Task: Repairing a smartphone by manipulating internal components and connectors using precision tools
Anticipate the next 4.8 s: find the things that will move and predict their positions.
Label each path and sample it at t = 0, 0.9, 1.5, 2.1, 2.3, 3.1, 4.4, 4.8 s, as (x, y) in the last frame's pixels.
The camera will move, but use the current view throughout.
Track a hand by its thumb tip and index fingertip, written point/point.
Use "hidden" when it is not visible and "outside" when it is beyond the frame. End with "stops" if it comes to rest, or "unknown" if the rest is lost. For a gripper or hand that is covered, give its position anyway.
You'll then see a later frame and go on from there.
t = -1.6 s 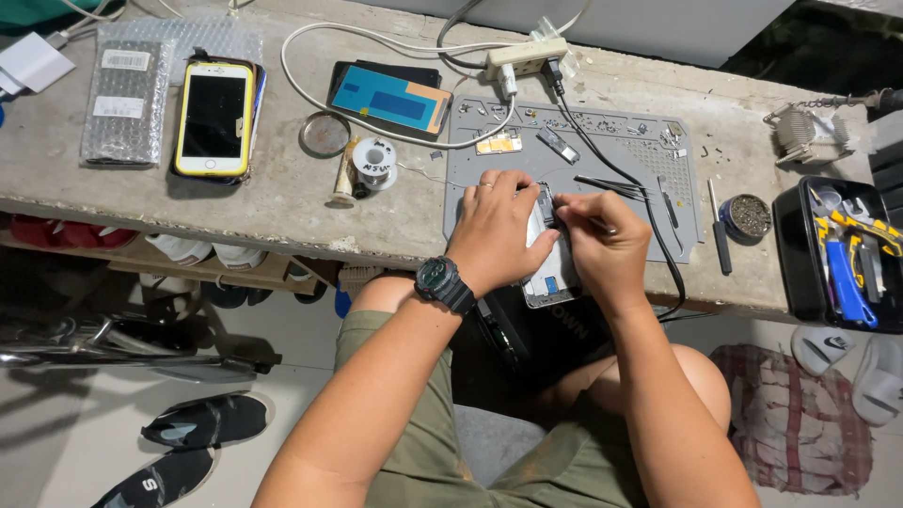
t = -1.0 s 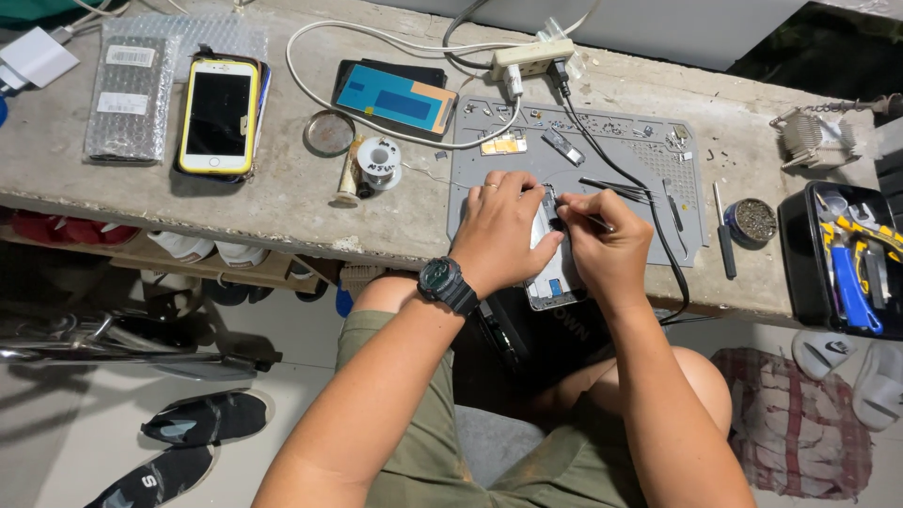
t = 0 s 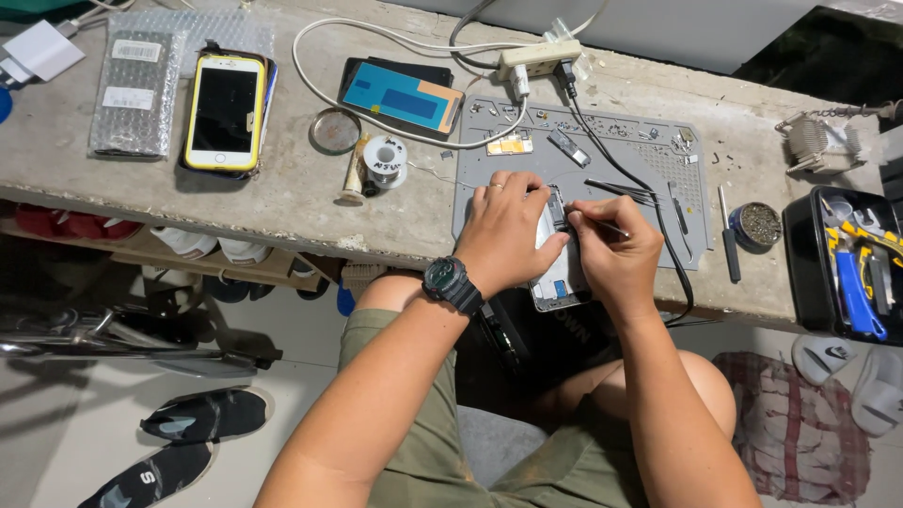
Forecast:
thin metal precision tool: (601, 223) (593, 231) (593, 232) (623, 209) (612, 213) (608, 220) stops
right hand: (572, 211)/(583, 216) (569, 217)/(575, 225) (570, 214)/(574, 226) (595, 198)/(604, 197) (583, 208)/(593, 205) (579, 213)/(590, 216) stops

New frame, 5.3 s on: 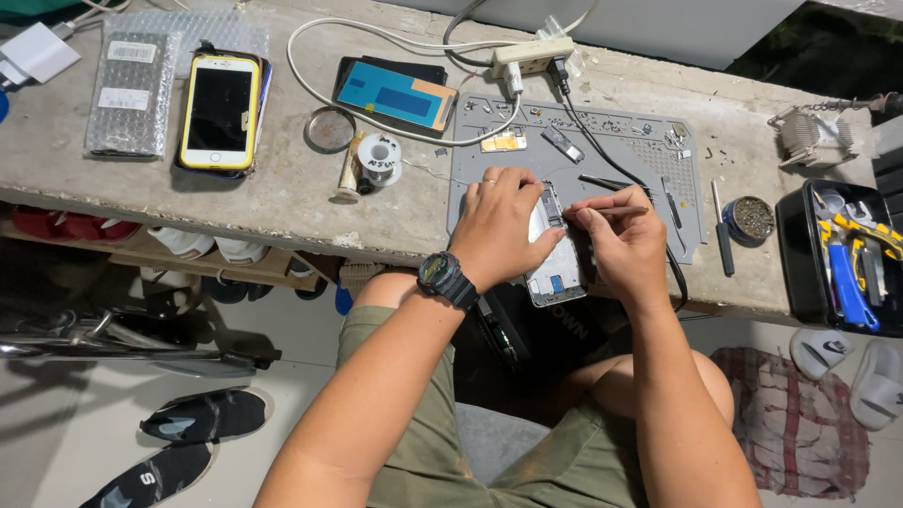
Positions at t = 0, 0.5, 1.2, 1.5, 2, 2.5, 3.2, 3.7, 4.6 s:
thin metal precision tool: (610, 212) (616, 207) (628, 194) (615, 196) (626, 196) (599, 203) (590, 205) (589, 201) (595, 207)
left hand: (555, 235)/(540, 192) (555, 235)/(544, 184) (529, 181)/(514, 194) (555, 205)/(534, 190) (511, 175)/(487, 202) (545, 214)/(546, 175) (546, 215)/(553, 172) (548, 214)/(555, 173) (575, 266)/(567, 177)
right hand: (581, 207)/(588, 206) (588, 203)/(597, 200) (617, 187)/(619, 193) (597, 191)/(603, 194) (603, 190)/(612, 187) (575, 201)/(583, 195) (590, 208)/(589, 208) (597, 203)/(595, 208) (593, 207)/(589, 203)

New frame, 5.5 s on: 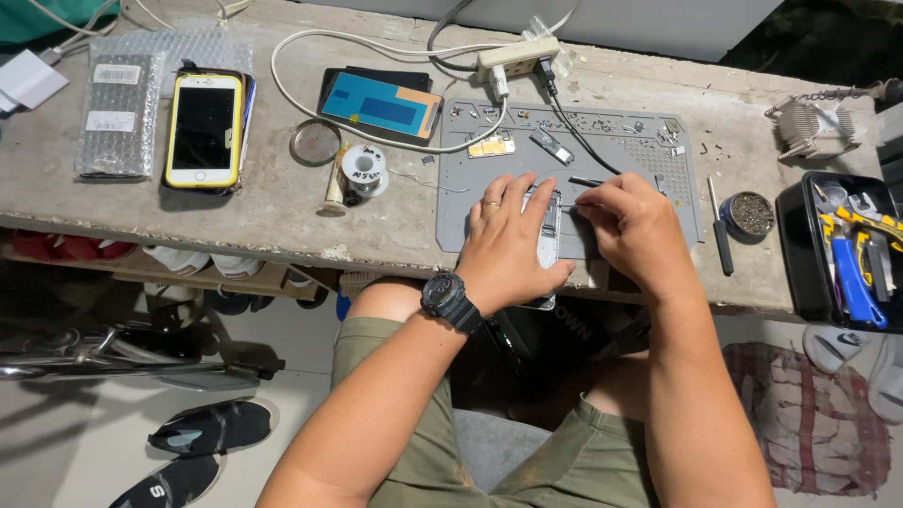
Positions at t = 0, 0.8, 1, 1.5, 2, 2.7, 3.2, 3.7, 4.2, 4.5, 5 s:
thin metal precision tool: (584, 209) (588, 205) (585, 207) (585, 205) (585, 204) (599, 196) (578, 219) (565, 234) hidden hidden hidden
left hand: (565, 272)/(549, 186) (565, 272)/(548, 186) (566, 271)/(549, 186) (566, 272)/(549, 185) (566, 271)/(548, 186) (565, 271)/(548, 186) (550, 215)/(559, 212) (540, 229)/(530, 228) (488, 201)/(486, 194) (531, 226)/(539, 208) (548, 224)/(552, 213)
right hand: (590, 208)/(581, 202) (581, 213)/(575, 196) (583, 209)/(577, 199) (583, 205)/(579, 199) (583, 203)/(580, 199) (591, 195)/(587, 182) (570, 222)/(560, 210) (550, 231)/(545, 229) (543, 232)/(520, 222) (550, 222)/(538, 218) (567, 216)/(555, 213)

